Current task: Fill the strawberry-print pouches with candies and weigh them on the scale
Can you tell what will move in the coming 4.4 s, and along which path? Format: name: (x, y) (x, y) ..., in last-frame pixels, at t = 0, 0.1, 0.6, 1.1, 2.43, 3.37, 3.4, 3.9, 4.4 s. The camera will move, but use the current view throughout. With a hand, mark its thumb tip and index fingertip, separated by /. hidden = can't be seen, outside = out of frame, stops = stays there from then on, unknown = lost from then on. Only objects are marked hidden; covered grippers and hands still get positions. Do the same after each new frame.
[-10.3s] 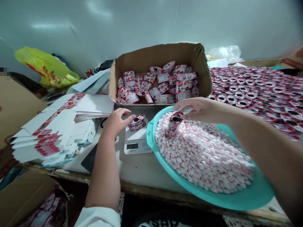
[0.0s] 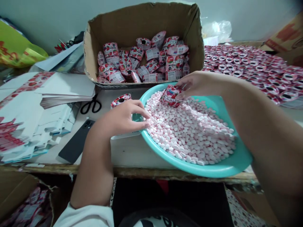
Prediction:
left hand: (150, 126)/(150, 121) (150, 124)/(151, 125) (151, 123)/(152, 126) (117, 95)/(118, 96) (116, 101)/(118, 103) (161, 128)/(161, 131) (160, 127)/(162, 131) (126, 95)/(130, 92) (120, 97)/(124, 96)

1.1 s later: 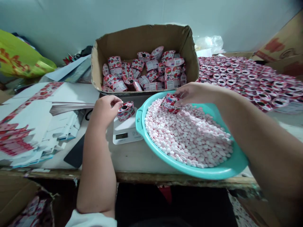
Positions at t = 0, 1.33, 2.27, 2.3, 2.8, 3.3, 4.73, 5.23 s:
left hand: (122, 103)/(123, 104) (121, 108)/(122, 110) (163, 132)/(163, 135) (162, 132)/(163, 136) (131, 103)/(134, 100) (125, 104)/(128, 103) (159, 124)/(165, 127) (162, 117)/(165, 117)

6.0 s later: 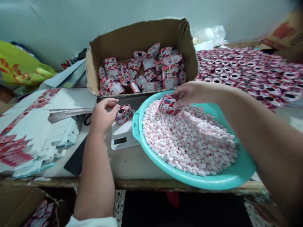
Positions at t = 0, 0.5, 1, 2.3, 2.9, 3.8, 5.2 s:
strawberry-print pouch: (124, 114) (124, 114) (121, 103) (174, 102) (172, 102) hidden (120, 114)
strawberry-print pouch: (170, 105) (169, 103) (175, 101) (258, 103) hidden hidden hidden
left hand: (121, 104)/(119, 100) (141, 112)/(141, 104) (128, 107)/(122, 101) (170, 107)/(167, 98) (173, 105)/(164, 104) unknown
right hand: (173, 104)/(172, 99) (172, 103)/(171, 99) (169, 99)/(163, 80) (226, 114)/(219, 106) (249, 113)/(247, 94) (201, 144)/(188, 133) (182, 139)/(172, 124)

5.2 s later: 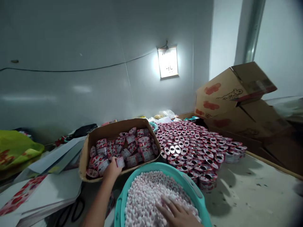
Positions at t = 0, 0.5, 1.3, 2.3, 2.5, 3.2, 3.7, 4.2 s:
strawberry-print pouch: (119, 163) (131, 185) (138, 194) (148, 200) (150, 203) (147, 207) (143, 198) (144, 209)
left hand: (119, 169)/(116, 163) (131, 193)/(122, 193) (138, 207)/(135, 213) (148, 214)/(147, 184) (144, 215)/(148, 193) (145, 212)/(150, 197) (141, 206)/(143, 190) (143, 215)/(146, 187)
right hand: outside/(154, 210) outside/(157, 219) outside/(147, 203) (171, 225)/(156, 218) (170, 219)/(162, 216) (159, 200)/(154, 200) (152, 195)/(145, 192) outside/(161, 214)

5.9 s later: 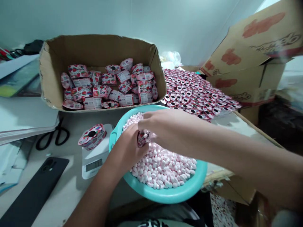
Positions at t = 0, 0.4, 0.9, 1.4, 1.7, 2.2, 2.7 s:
left hand: (145, 140)/(150, 127) (146, 140)/(150, 123) (145, 139)/(148, 124) (145, 141)/(145, 123) (147, 138)/(145, 121) (145, 140)/(141, 120) (145, 139)/(147, 124)
right hand: (156, 135)/(147, 134) (176, 171)/(161, 137) (155, 131)/(156, 125) (159, 138)/(158, 144) (155, 138)/(148, 133) (154, 143)/(154, 148) (153, 141)/(146, 132)

